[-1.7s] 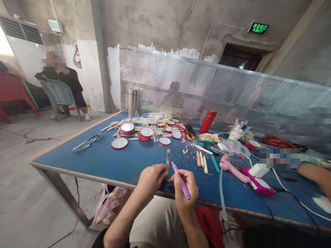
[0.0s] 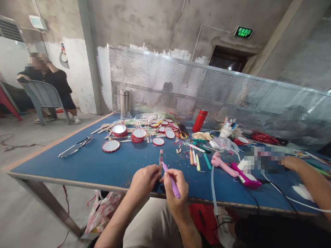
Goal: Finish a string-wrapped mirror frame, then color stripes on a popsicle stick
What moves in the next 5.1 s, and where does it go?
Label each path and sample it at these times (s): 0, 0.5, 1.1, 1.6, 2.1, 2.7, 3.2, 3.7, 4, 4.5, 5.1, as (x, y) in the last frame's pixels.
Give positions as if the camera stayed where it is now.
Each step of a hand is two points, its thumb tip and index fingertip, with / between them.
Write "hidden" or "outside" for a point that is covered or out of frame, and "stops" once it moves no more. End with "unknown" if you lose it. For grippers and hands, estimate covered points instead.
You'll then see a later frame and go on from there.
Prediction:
purple marker: (171, 180) (184, 182) (201, 163) stops
right hand: (167, 175)/(166, 173) (178, 179)/(175, 174) (212, 161)/(202, 157) (205, 159)/(206, 163) (196, 152)/(196, 156) (200, 154)/(199, 158) (197, 153)/(198, 158) (224, 159)/(226, 168) (217, 169)/(219, 179) (225, 169)/(219, 168) (225, 169)/(221, 165)

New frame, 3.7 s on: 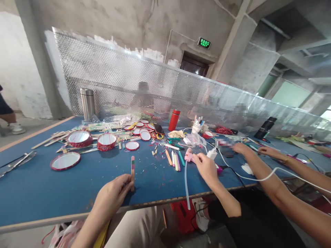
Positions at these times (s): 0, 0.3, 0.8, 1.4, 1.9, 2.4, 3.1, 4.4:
right hand: (194, 154)/(195, 163) (189, 164)/(191, 173) (195, 163)/(191, 163) (195, 163)/(192, 160) (195, 163)/(192, 160) (196, 163)/(192, 159) (195, 164)/(192, 162) (195, 163)/(192, 164)

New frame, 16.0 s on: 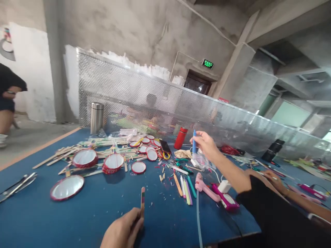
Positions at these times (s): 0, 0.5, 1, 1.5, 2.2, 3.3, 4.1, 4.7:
blue marker: (194, 143) (171, 200) (181, 207) (177, 242) (160, 247) (163, 245) (163, 242) (164, 246)
right hand: (193, 136)/(195, 135) (168, 188)/(172, 187) (176, 194)/(174, 188) (163, 228)/(159, 219) (148, 230)/(150, 221) (152, 225)/(153, 221) (154, 222)/(154, 219) (155, 227)/(155, 222)

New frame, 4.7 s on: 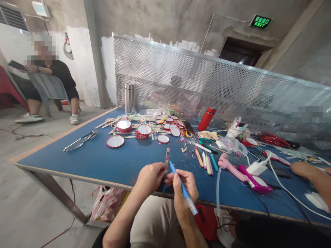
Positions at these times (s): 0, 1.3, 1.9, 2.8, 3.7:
blue marker: (183, 187) (186, 188) (204, 172) (206, 168) (190, 107)
right hand: (176, 174)/(176, 172) (180, 172)/(181, 171) (194, 166)/(199, 161) (199, 163)/(197, 160) (197, 92)/(197, 92)

